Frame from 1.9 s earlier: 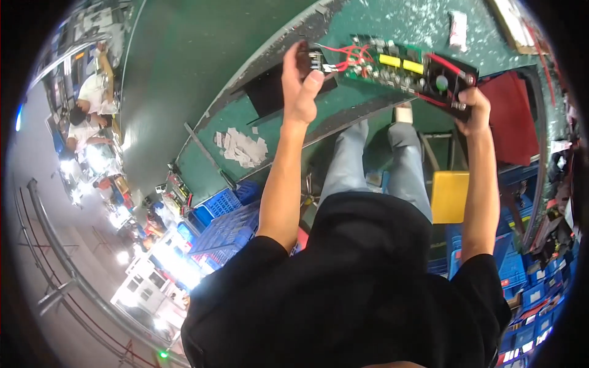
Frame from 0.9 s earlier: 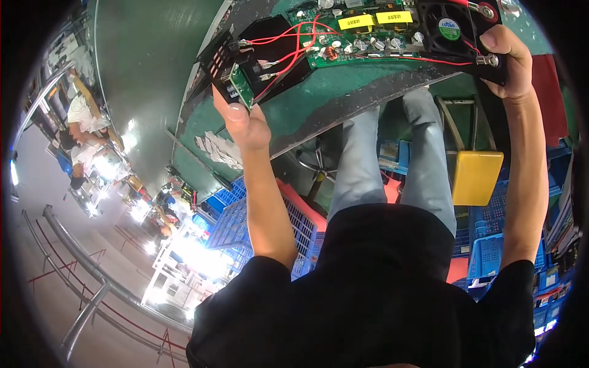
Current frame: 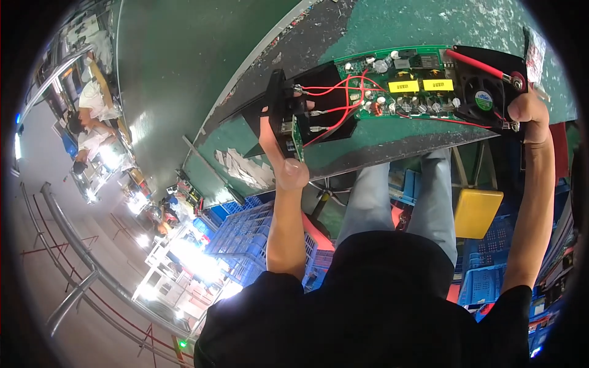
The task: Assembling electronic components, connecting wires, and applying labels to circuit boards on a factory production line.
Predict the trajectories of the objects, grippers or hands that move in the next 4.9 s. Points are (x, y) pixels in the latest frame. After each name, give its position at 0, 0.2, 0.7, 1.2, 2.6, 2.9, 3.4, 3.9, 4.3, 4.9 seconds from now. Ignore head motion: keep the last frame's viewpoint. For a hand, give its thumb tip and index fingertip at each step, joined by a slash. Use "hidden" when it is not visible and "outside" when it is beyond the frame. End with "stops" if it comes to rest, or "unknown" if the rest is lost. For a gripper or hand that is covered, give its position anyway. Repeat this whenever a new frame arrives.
green circuit board with fan and end panels: (414, 89) (416, 88) (418, 88) (398, 85) (391, 86) (382, 96) (385, 94) (386, 93) (387, 94) (401, 73)
black metal casing: (308, 106) (308, 106) (308, 106) (308, 106) (272, 126) (277, 122) stops
left hand: (287, 160)/(281, 95) (291, 164)/(280, 90) (300, 170)/(279, 93) (280, 160)/(285, 96) (291, 140)/(252, 100) (295, 137)/(256, 96) unknown
right hand: (517, 100)/(512, 102) (524, 105)/(519, 106) (533, 114)/(529, 115) (493, 82)/(480, 74) (471, 91)/(505, 92) (346, 137)/(332, 59) (345, 141)/(335, 67) (346, 140)/(335, 67) (348, 138)/(339, 63) (465, 51)/(498, 33)

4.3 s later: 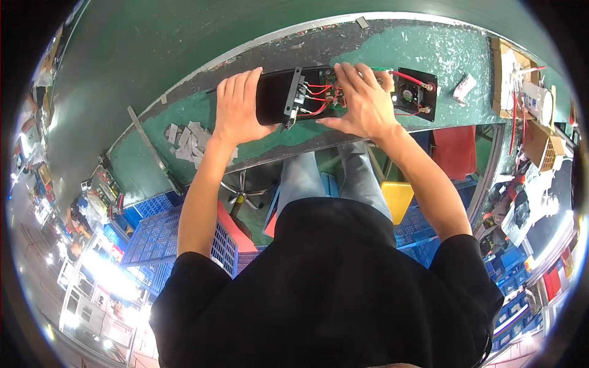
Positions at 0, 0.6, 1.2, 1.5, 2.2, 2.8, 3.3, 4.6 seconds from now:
green circuit board with fan and end panels: (368, 93) (390, 200) (282, 233) (237, 228) (192, 225) (203, 39) (158, 8) (83, 139)
black metal casing: (273, 98) (264, 111) (284, 130) (268, 139) (249, 139) (202, 50) (150, 21) (91, 155)
left hand: (273, 116)/(263, 68) (265, 112)/(245, 67) (261, 111)/(237, 66) (257, 114)/(230, 70) (308, 111)/(314, 115) (235, 57)/(251, 53) (170, 25)/(189, 26) (354, 110)/(356, 70)
right hand: (327, 120)/(341, 66) (419, 79)/(441, 73) (377, 71)/(377, 62) (356, 68)/(357, 60) (374, 84)/(377, 73) (388, 39)/(386, 39) outside (369, 105)/(373, 69)

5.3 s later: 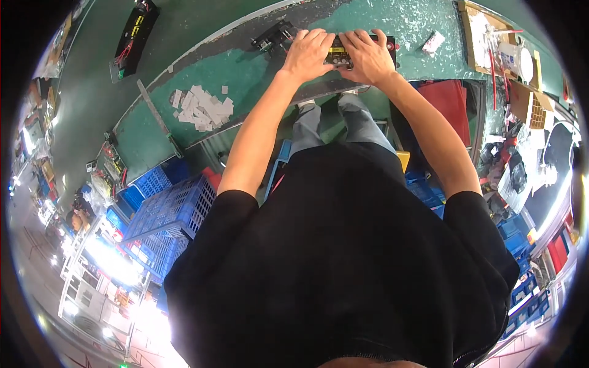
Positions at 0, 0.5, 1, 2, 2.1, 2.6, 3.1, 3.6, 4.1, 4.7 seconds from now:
left hand: (335, 66)/(335, 36) (335, 64)/(335, 34) (338, 67)/(336, 35) (335, 68)/(331, 31) (327, 69)/(321, 31) (317, 68)/(317, 35) (318, 68)/(317, 34) (319, 68)/(315, 34) (319, 68)/(316, 35) (329, 88)/(323, 81)
right hand: (346, 66)/(345, 35) (348, 67)/(345, 34) (354, 66)/(345, 34) (357, 64)/(345, 30) (352, 68)/(345, 28) (336, 70)/(340, 32) (335, 69)/(337, 33) (325, 62)/(321, 34) (325, 63)/(321, 35) (388, 82)/(393, 80)

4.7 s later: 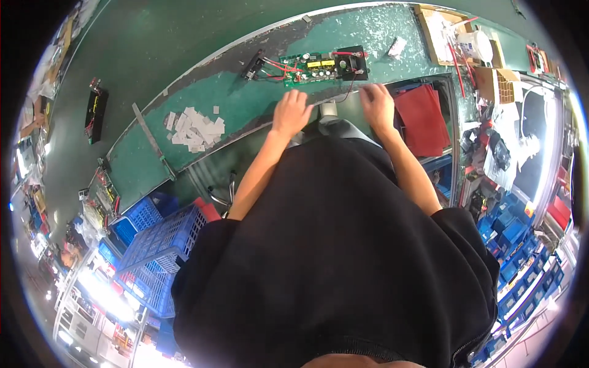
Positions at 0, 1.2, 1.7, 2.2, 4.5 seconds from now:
left hand: (311, 103)/(305, 98) (318, 86)/(319, 86) (316, 85)/(321, 85) (296, 86)/(289, 83) (269, 104)/(267, 101)
right hand: (362, 89)/(367, 87) (339, 87)/(343, 85) (328, 87)/(327, 81) (319, 74)/(317, 72) (393, 63)/(401, 58)

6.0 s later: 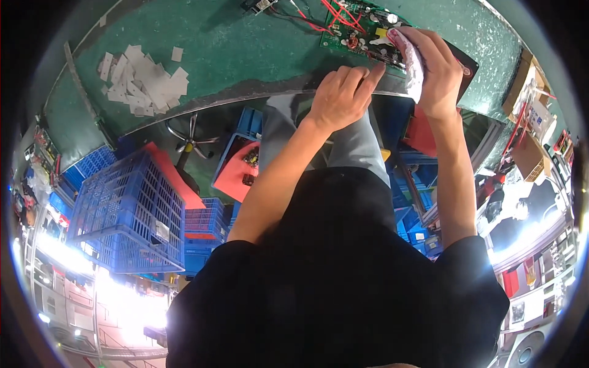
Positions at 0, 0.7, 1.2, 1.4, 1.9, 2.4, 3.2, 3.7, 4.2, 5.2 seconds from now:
green circuit board with fan and end panels: (377, 35) (377, 35) (377, 35) (377, 35) (377, 35) (377, 35) (377, 35) (377, 35) (377, 35) (349, 6)
white glue tube: (410, 63) (401, 73) (397, 77) (394, 80) (395, 82) (393, 81) (413, 75) (402, 78) (463, 84) (489, 79)
left hand: (365, 86)/(382, 67) (369, 87)/(385, 66) (371, 84)/(382, 68) (368, 85)/(382, 68) (366, 86)/(381, 68) (367, 85)/(379, 68) (368, 85)/(383, 66) (366, 84)/(381, 66) (366, 83)/(378, 64) outside
right hand: (407, 44)/(405, 28) (400, 54)/(399, 33) (396, 57)/(394, 36) (393, 63)/(389, 41) (392, 63)/(389, 43) (391, 63)/(387, 42) (411, 46)/(410, 37) (400, 52)/(400, 40) (452, 56)/(461, 47) (510, 123)/(507, 118)

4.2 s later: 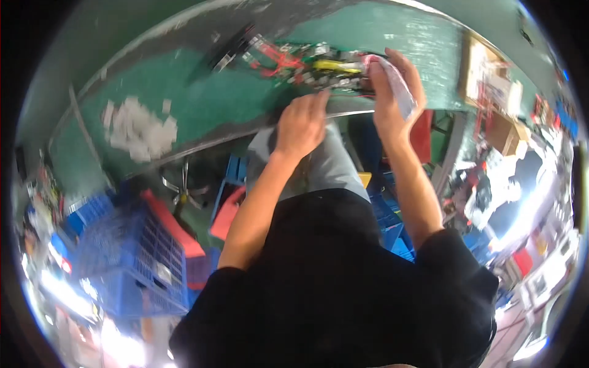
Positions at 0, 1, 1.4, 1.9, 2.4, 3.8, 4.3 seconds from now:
green circuit board with fan and end panels: (329, 69) (294, 49) (274, 41) (290, 43) (283, 56) (294, 55) (296, 55)
white glue tube: (396, 85) (434, 74) stops
red-handled brush: hidden (469, 100) (494, 96) (500, 112) (396, 69) (378, 58) (384, 59)
left hand: (324, 112)/(329, 93) (350, 14)/outside outside (299, 2)/outside (294, 7)/outside (296, 12)/outside (297, 11)/outside
right hand: (381, 65)/(388, 55) (475, 109)/(472, 106) (496, 93)/(494, 92) (508, 135)/(503, 127) (427, 86)/(420, 83) (412, 69)/(404, 67) (419, 73)/(410, 70)

